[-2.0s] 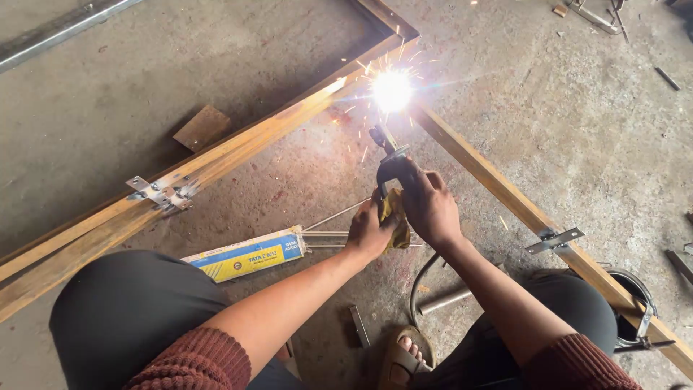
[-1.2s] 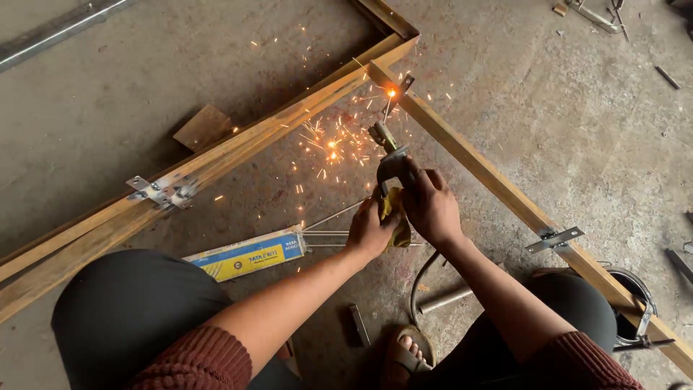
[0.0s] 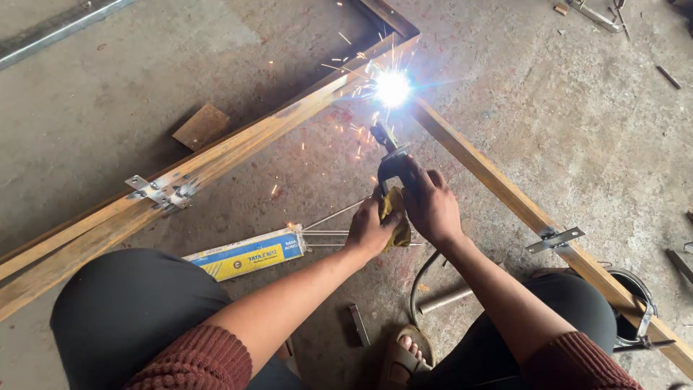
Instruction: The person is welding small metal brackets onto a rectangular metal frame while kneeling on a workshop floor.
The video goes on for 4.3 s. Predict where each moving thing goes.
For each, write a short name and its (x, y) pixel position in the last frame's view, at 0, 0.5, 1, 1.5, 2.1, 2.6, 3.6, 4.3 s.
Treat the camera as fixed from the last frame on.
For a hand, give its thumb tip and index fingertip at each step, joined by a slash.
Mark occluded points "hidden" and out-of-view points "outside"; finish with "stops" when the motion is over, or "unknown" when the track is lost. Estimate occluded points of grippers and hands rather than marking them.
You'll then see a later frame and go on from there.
left hand: (400, 214)/(388, 199) (402, 225)/(384, 191) (400, 214)/(387, 187) (402, 213)/(387, 193) (400, 213)/(387, 184) (400, 212)/(389, 188) (400, 213)/(386, 184) (400, 212)/(386, 194)
right hand: (404, 192)/(413, 155) (409, 192)/(406, 170) (403, 192)/(411, 158) (404, 194)/(414, 157) (405, 190)/(414, 155) (408, 189)/(415, 155) (410, 185)/(415, 153) (405, 189)/(408, 157)

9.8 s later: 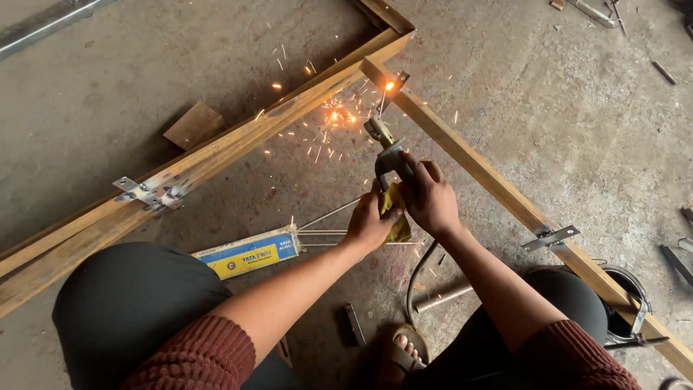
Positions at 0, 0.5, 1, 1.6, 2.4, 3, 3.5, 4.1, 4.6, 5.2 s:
black welding electrode holder: (391, 153) (394, 159) (423, 151) (425, 156) stops
left hand: (399, 211)/(379, 179) (404, 208)/(394, 190) (410, 193)/(396, 177) (408, 191)/(399, 171) (405, 192)/(396, 171) (405, 192)/(397, 172) (402, 191)/(392, 178) (404, 190)/(395, 167) stops
right hand: (403, 185)/(406, 152) (407, 191)/(410, 157) (419, 183)/(440, 145) (418, 186)/(438, 151) (415, 186)/(437, 152) (415, 186)/(435, 153) (419, 181)/(437, 156) (415, 183)/(435, 152) stops

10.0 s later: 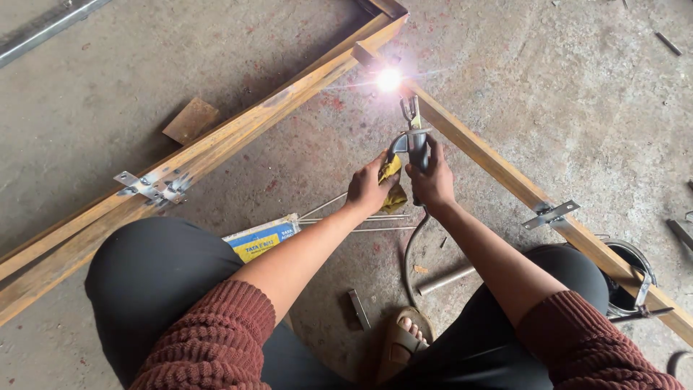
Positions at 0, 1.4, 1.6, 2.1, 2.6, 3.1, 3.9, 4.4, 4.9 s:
right hand: (407, 167)/(429, 135) (407, 166)/(427, 137) (408, 166)/(429, 138) (415, 151)/(425, 141) (407, 165)/(428, 136) stops

